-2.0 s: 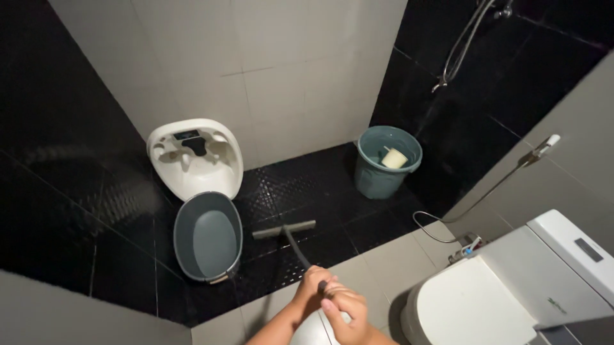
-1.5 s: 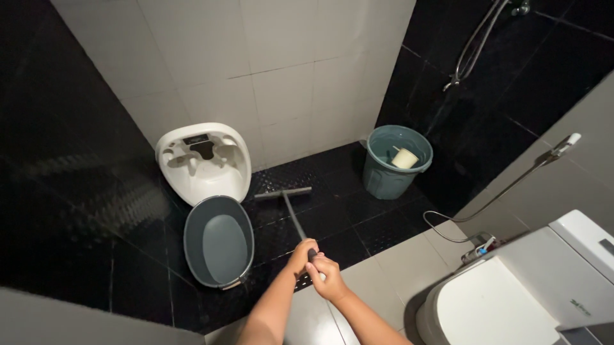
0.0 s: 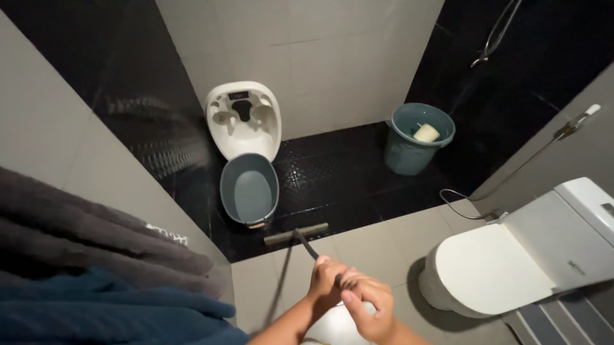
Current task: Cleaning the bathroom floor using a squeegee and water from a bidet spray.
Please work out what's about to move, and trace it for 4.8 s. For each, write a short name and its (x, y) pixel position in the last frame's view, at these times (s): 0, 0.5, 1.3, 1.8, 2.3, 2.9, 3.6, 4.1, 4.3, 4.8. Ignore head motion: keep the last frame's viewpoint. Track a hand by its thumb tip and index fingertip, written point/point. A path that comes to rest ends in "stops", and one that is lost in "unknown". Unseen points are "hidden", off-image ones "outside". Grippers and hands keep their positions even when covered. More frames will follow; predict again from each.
long-handled floor squeegee: (310, 249) (286, 269) (355, 343) (389, 329) (342, 225) (349, 199) (409, 194) (384, 143) (375, 125) (381, 120)
left hand: (353, 274)/(340, 282) (332, 295)/(321, 301) outside outside (363, 255)/(360, 258) (374, 222)/(374, 225) (438, 233)/(430, 235) (398, 178)/(395, 177) (387, 159)/(385, 157) (403, 146)/(395, 148)
right hand: (345, 291)/(355, 304) (319, 326)/(328, 339) outside outside (362, 274)/(368, 283) (376, 219)/(377, 225) (446, 230)/(452, 239) (399, 163)/(402, 170) (382, 145)/(385, 149) (397, 128)/(403, 137)

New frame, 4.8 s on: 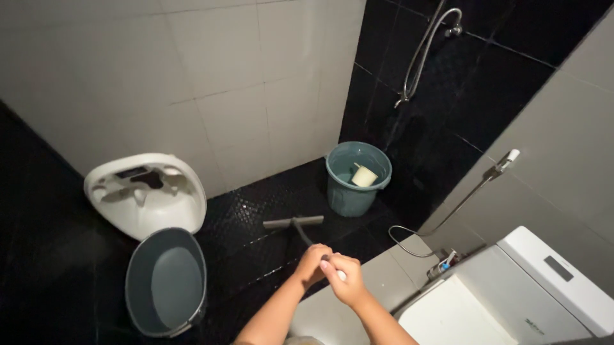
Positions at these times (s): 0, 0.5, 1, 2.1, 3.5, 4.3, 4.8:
long-handled floor squeegee: (304, 236) outside (247, 275) (265, 313) (292, 206) (276, 304) (284, 211)
left hand: (338, 262)/(328, 264) outside (289, 302)/(277, 306) (314, 341)/(317, 338) (316, 234)/(311, 233) (326, 339)/(311, 343) (310, 245)/(300, 246)
right hand: (323, 263)/(332, 274) outside (264, 328)/(270, 338) outside (292, 221)/(297, 232) outside (288, 244)/(291, 253)

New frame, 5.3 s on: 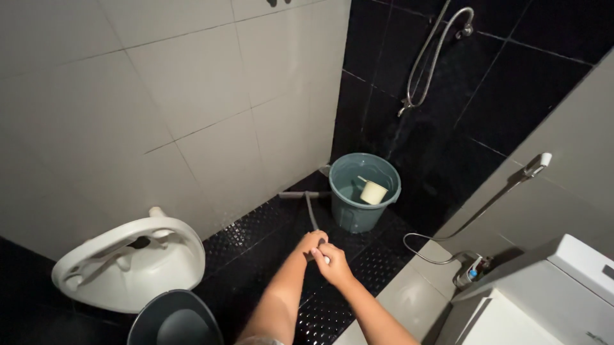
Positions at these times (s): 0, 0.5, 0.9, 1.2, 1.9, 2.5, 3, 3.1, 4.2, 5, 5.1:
long-handled floor squeegee: (312, 215) (298, 292) outside outside (247, 282) outside outside outside (469, 321) outside outside
left hand: (329, 246)/(327, 242) (346, 313)/(337, 311) outside outside (284, 308)/(280, 308) outside outside outside outside outside outside
right hand: (313, 249)/(318, 256) (332, 328)/(345, 343) outside outside (258, 340)/outside outside outside outside outside outside outside

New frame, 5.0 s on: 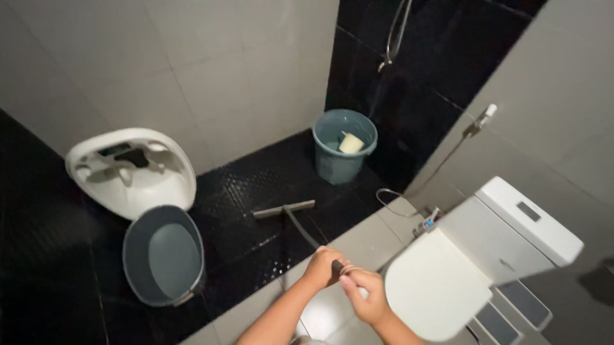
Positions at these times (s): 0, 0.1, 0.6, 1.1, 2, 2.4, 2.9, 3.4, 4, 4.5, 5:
long-handled floor squeegee: (303, 232) (293, 218) (250, 183) (238, 176) (296, 231) (300, 246) (244, 248) (205, 200) (245, 226) (277, 247) (279, 178)
left hand: (348, 264)/(336, 268) (334, 248)/(323, 251) (290, 216)/(281, 214) (275, 209)/(267, 209) (346, 261)/(341, 260) (341, 271)/(335, 271) (298, 271)/(289, 272) (240, 230)/(239, 229) (298, 240)/(296, 244) (318, 286)/(312, 280) (301, 211)/(299, 213)
right hand: (344, 277)/(351, 291) (323, 257)/(328, 268) (267, 209)/(273, 219) (248, 201)/(255, 211) (348, 275)/(356, 288) (341, 288)/(348, 296) (287, 283)/(294, 294) (216, 239)/(219, 242) (277, 241)/(287, 255) (306, 299)/(311, 308) (288, 219)/(294, 224)

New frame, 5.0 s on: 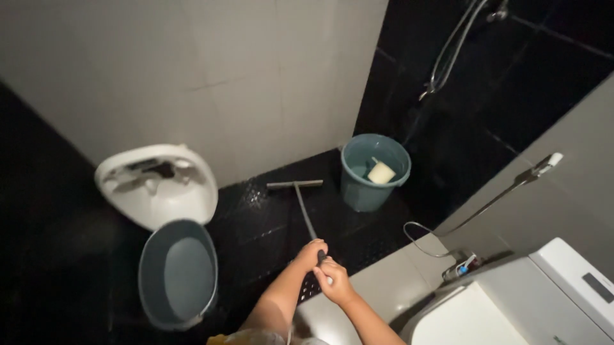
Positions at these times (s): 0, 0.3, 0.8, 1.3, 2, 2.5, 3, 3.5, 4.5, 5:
long-handled floor squeegee: (306, 215) (315, 196) (381, 249) (421, 253) (383, 197) (394, 262) (361, 286) (302, 186) hidden hidden
white bidet sprayer with hose: (549, 164) (549, 164) (549, 164) (549, 164) (549, 164) (549, 164) (549, 164) (549, 164) (549, 164) (527, 163)
left hand: (327, 251)/(324, 253) (337, 229)/(332, 227) (419, 286)/(413, 281) (470, 294)/(455, 295) (414, 236)/(410, 235) (437, 312)/(429, 306) (412, 329)/(395, 333) (321, 221)/(317, 219) unknown
right hand: (315, 268)/(322, 275) (326, 230)/(330, 236) (436, 282)/(445, 302) (483, 304)/(488, 324) (418, 220)/(423, 234) (460, 311)/(465, 331) outside (309, 218)/(310, 224) (503, 183)/(519, 192) (515, 166)/(519, 173)

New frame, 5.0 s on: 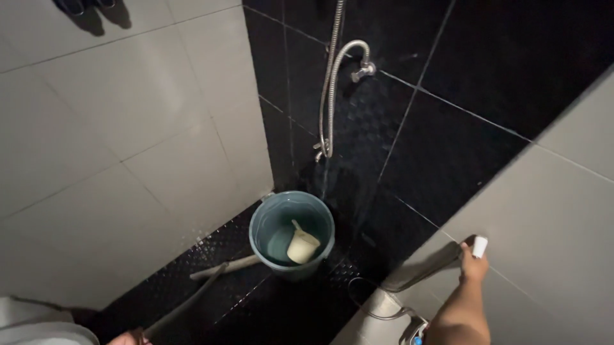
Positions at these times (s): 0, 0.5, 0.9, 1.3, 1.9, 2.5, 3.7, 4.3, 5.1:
long-handled floor squeegee: hidden (163, 339) outside outside outside outside outside outside outside
white bidet sprayer with hose: (478, 249) (410, 260) outside outside outside outside outside outside outside
right hand: (464, 242)/(470, 248) (404, 251)/(410, 250) (229, 333)/(237, 330) outside outside outside outside outside outside

